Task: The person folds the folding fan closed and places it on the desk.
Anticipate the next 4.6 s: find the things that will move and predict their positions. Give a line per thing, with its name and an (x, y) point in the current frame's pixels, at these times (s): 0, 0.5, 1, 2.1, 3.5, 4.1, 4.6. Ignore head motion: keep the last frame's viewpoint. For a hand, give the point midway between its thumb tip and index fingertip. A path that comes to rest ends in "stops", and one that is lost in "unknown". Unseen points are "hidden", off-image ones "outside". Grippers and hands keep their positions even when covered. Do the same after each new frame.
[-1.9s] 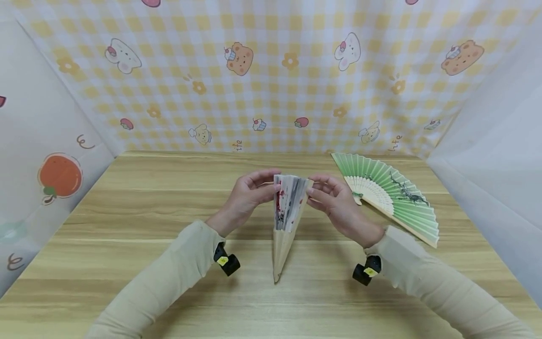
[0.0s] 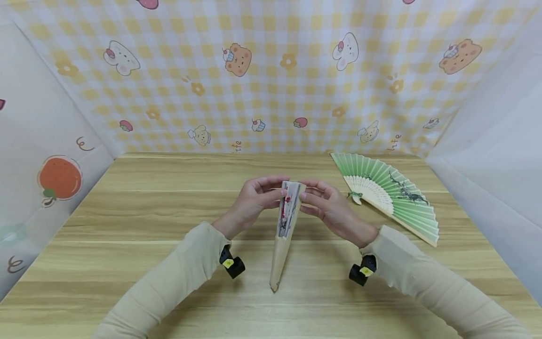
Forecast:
white folding fan with red blossoms: (284, 233) (284, 233) (284, 234) (283, 238) (249, 225) (243, 218) (244, 219)
left hand: (284, 186) (283, 185) (284, 186) (284, 190) (246, 181) (240, 179) (241, 185)
right hand: (298, 189) (299, 191) (299, 192) (295, 194) (252, 183) (247, 182) (249, 186)

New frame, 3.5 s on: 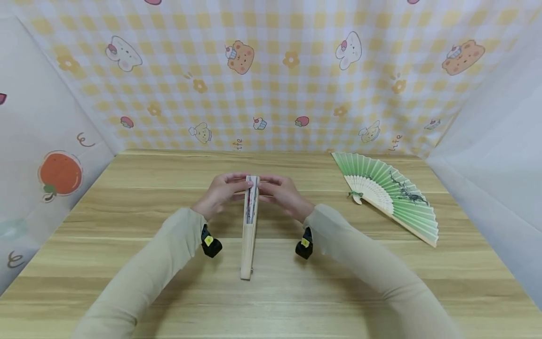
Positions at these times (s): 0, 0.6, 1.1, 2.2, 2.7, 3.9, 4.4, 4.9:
left hand: (247, 179) (241, 177) (242, 183) (240, 187) (240, 186) (265, 180) (296, 190) (327, 193)
right hand: (254, 181) (248, 181) (250, 185) (249, 189) (250, 189) (290, 201) (319, 203) (359, 200)

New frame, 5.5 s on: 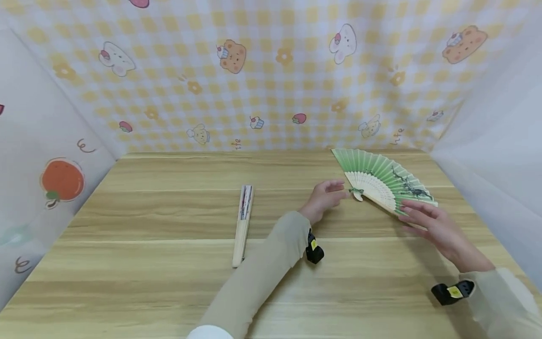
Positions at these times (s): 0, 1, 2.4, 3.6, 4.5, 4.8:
green folding fan: (387, 186) (387, 186) (389, 189) (386, 191) (375, 191) (370, 191)
left hand: (345, 189) (357, 188) (355, 199) (353, 202) (343, 203) (339, 204)
right hand: (404, 207) (446, 229) (449, 230) (439, 233) (429, 233) (425, 233)

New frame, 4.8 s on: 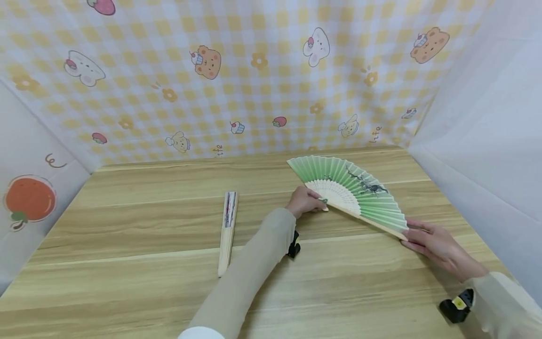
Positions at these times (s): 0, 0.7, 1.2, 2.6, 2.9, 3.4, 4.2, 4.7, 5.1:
green folding fan: (351, 190) (338, 191) (331, 190) (319, 194) stops
left hand: (323, 205) (311, 210) (305, 212) (301, 224) (300, 226) (300, 229) (272, 196) (257, 180) (259, 178)
right hand: (405, 228) (394, 226) (387, 223) (380, 223) stops

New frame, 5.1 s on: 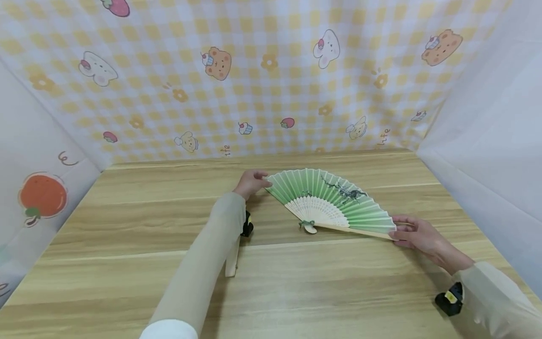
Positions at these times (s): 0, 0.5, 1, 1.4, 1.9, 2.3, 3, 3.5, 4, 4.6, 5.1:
left hand: (267, 179) (268, 181) (268, 181) (268, 181) (268, 181) (267, 180) (267, 184) (267, 183) (264, 187) (259, 189) (253, 190)
right hand: (389, 228) (390, 229) (390, 229) (388, 229) (389, 229) (390, 229) (392, 231) (395, 229) (396, 225) (401, 221) (399, 216)

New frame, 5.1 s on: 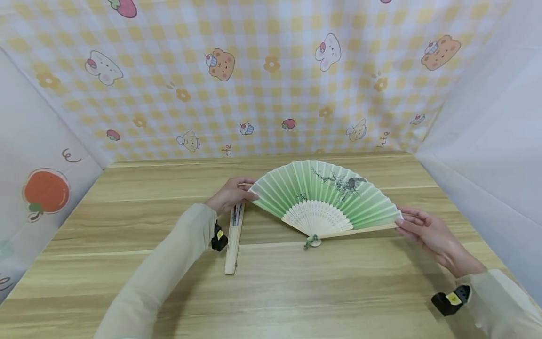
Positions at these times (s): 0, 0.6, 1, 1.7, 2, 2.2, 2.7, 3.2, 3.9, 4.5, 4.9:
green folding fan: (321, 196) (320, 188) (319, 185) (314, 183) (308, 180) (304, 178) (297, 180) (288, 176) (283, 174) stops
left hand: (254, 190) (250, 187) (247, 189) (239, 190) (233, 188) (229, 188) (220, 192) (210, 191) (201, 187) stops
right hand: (398, 217) (399, 210) (399, 202) (393, 196) (387, 192) (383, 190) (374, 187) (366, 185) (362, 182) stops

